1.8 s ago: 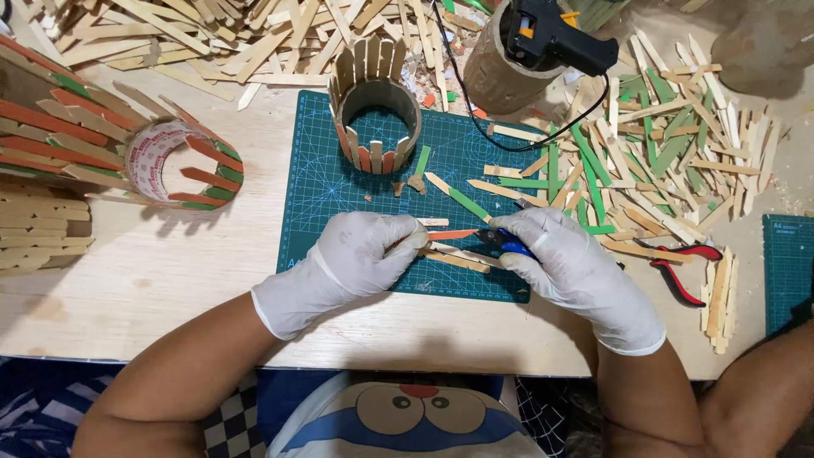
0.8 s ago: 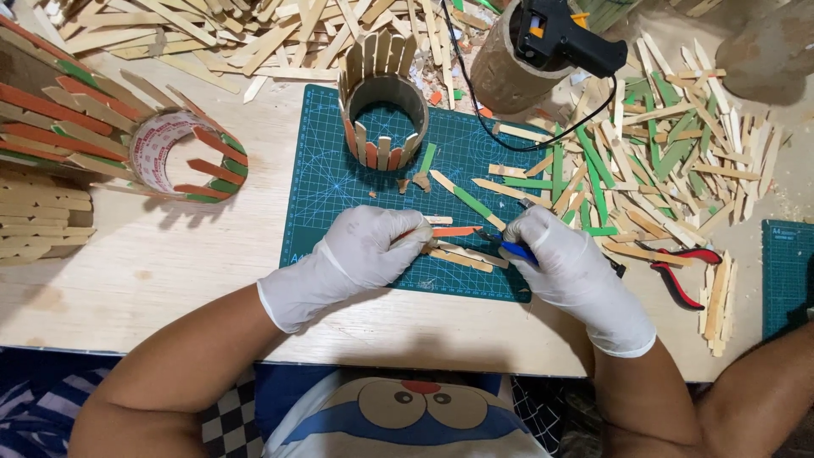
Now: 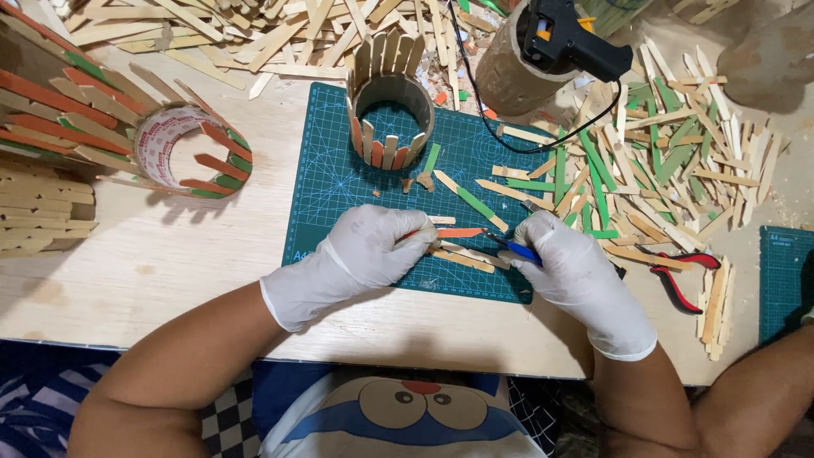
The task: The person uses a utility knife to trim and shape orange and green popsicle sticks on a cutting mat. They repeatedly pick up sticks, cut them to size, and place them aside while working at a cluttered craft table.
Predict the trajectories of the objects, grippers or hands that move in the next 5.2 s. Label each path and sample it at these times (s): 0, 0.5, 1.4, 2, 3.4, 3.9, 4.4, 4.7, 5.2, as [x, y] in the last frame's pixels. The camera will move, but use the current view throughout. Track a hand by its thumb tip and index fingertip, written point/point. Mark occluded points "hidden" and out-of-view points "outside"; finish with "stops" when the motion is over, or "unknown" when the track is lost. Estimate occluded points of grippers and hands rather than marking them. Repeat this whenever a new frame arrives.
blue-handled cutting pliers: [519, 249] [541, 240] [540, 235] [545, 224] [518, 259] [515, 259] [514, 261] [514, 263] [509, 248]
orange popsicle stick: [441, 233] [442, 229] [445, 228] [448, 211] [445, 238] [444, 239] [443, 242] [444, 243] [441, 235]
left hand: [428, 229]/[423, 251] [426, 222]/[420, 248] [427, 224]/[420, 248] [429, 220]/[453, 220] [429, 239]/[434, 250] [427, 239]/[437, 241] [430, 239]/[438, 245] [428, 244]/[438, 243] [425, 238]/[434, 239]
right hand: [514, 256]/[520, 244] [529, 254]/[546, 246] [528, 242]/[538, 222] [532, 232]/[523, 197] [498, 270]/[487, 228] [499, 272]/[489, 233] [498, 275]/[488, 238] [498, 277]/[486, 241] [498, 262]/[495, 232]

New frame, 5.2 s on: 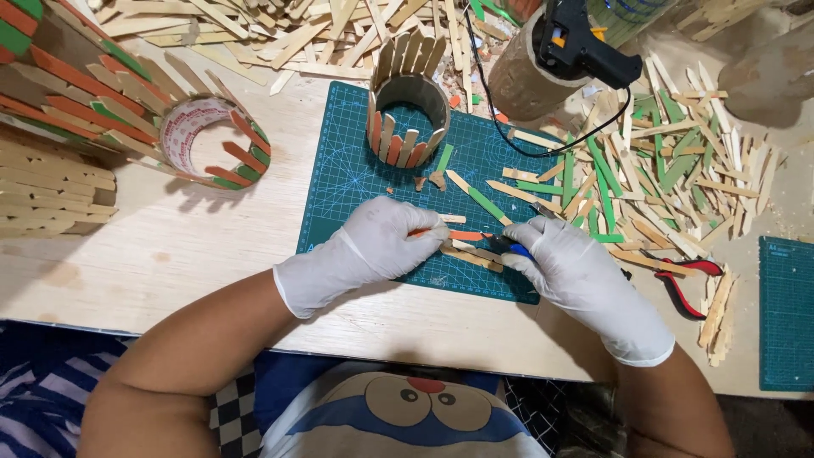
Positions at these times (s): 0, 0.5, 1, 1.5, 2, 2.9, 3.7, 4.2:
blue-handled cutting pliers: [516, 248] [514, 231] [548, 211] [541, 249] [519, 210] [531, 284] [719, 279] [667, 218]
orange popsicle stick: [450, 234] [449, 223] [447, 217] [467, 250] [439, 220] [386, 228] stops
left hand: [437, 235]/[446, 236] [439, 222]/[436, 240] [440, 217]/[440, 235] [467, 253]/[474, 242] [459, 386]/[452, 363] [468, 370]/[482, 364] [476, 339]/[497, 335] [437, 337]/[458, 331]
right hand: [506, 262]/[503, 233] [500, 248]/[513, 222] [526, 214]/[532, 199] [501, 256]/[505, 240] [486, 223]/[489, 205] [522, 288]/[523, 274] [689, 284]/[698, 259] [659, 223]/[665, 208]

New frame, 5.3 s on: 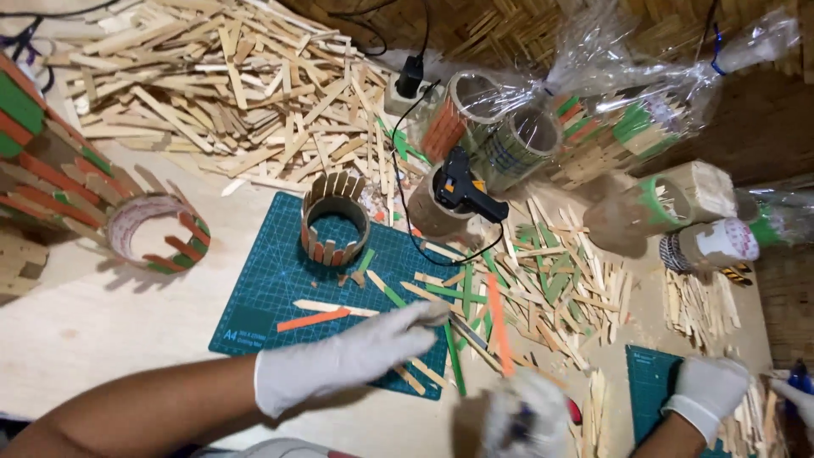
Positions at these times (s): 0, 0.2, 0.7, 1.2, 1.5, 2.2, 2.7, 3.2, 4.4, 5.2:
blue-handled cutting pliers: [521, 420] [446, 410] [474, 334] [476, 292] [458, 285] [450, 263] [448, 262] [445, 258] [438, 246] [454, 273]
orange popsicle stick: [499, 324] [427, 317] [413, 288] [422, 257] [414, 257] [411, 246] [409, 243] [410, 243] [404, 234] [392, 247]
left hand: [434, 336]/[448, 309] [425, 303]/[454, 308] [412, 296]/[413, 316] [419, 260]/[436, 273] [412, 259]/[418, 273] [407, 253]/[432, 231] [410, 248]/[418, 257] [410, 250]/[427, 250] [408, 235]/[409, 254] [396, 242]/[394, 252]
right hand: outside/[482, 439] [423, 372]/[430, 370] [455, 326]/[441, 299] [464, 302]/[455, 260] [444, 299]/[440, 244] [435, 273]/[435, 234] [436, 272]/[431, 238] [435, 269]/[428, 229] [422, 241]/[422, 238] [442, 268]/[426, 254]

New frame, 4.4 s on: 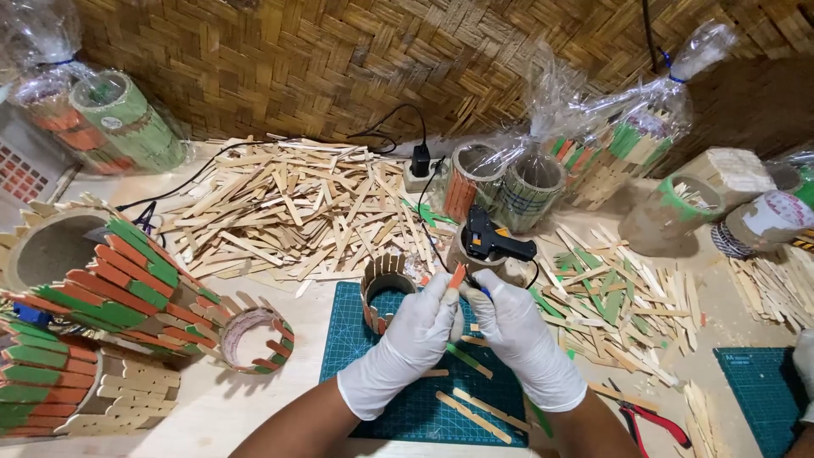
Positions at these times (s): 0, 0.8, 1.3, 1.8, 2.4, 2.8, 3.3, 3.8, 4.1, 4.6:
blue-handled cutting pliers: [483, 291] [500, 310] [494, 317] [506, 329] [483, 365] [551, 306] [647, 272] [635, 290] [637, 293] [643, 300]
orange popsicle stick: [452, 289] [445, 302] [444, 315] [438, 316] [437, 312] [430, 313] stops
left hand: [455, 289]/[461, 304] [447, 297]/[447, 305] [447, 313]/[454, 311] [445, 312]/[454, 311] [444, 311]/[449, 297] [436, 313]/[448, 301] [436, 313]/[443, 300] [437, 311]/[444, 305] stops
right hand: [468, 291]/[468, 288] [489, 309]/[474, 300] [487, 321]/[468, 315] [524, 320]/[484, 317] [472, 378]/[477, 360] [543, 389]/[543, 354] [676, 245]/[671, 248] [684, 260]/[659, 261] [695, 268]/[665, 270] [707, 288]/[687, 283]

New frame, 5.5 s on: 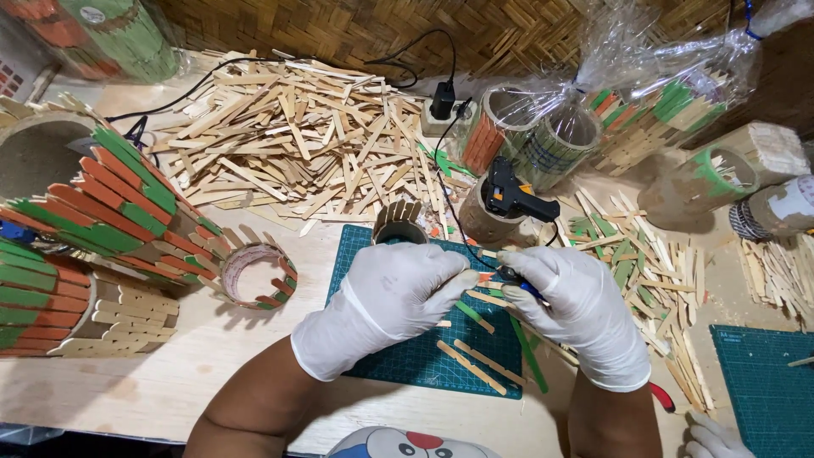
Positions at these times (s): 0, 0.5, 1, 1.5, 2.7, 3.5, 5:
blue-handled cutting pliers: [521, 284] [521, 306] [510, 295] [505, 288] [498, 291] [509, 296] [505, 298]
right hand: [506, 287]/[500, 259] [515, 309]/[495, 306] [506, 299]/[492, 301] [501, 295]/[488, 288] [500, 296]/[483, 288] [495, 302]/[491, 295] [494, 298]/[485, 285]

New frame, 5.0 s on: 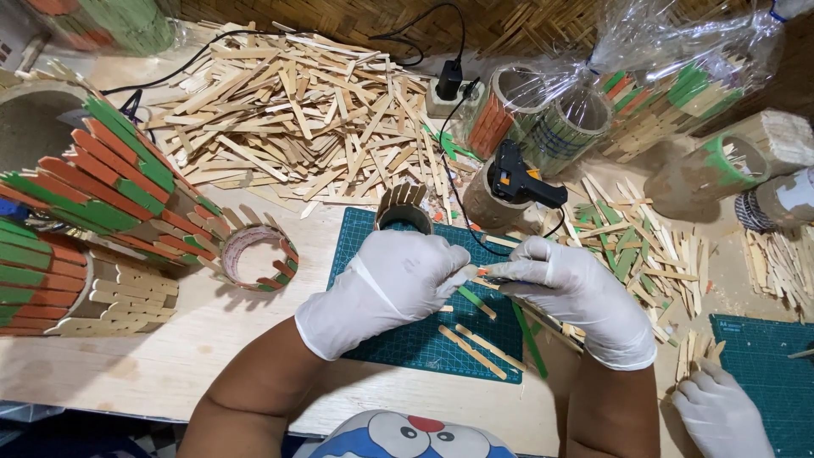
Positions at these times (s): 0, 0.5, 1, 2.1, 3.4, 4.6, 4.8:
blue-handled cutting pliers: [511, 285] [514, 280] [517, 274] [504, 278] hidden [526, 262] [527, 259]
orange popsicle stick: [460, 272] [462, 259] [462, 260] [458, 268] [436, 242] [482, 264] [482, 260]
left hand: [467, 270]/[456, 276] [468, 253]/[459, 265] [471, 252]/[459, 263] [463, 262]/[446, 275] [439, 242]/[430, 247] [488, 263]/[496, 262] [486, 259]/[494, 259]
right hand: [500, 285]/[492, 271] [504, 271]/[494, 259] [501, 272]/[490, 257] [482, 283]/[476, 264] [471, 243]/[493, 238] [505, 264]/[509, 228] [506, 260]/[518, 222]

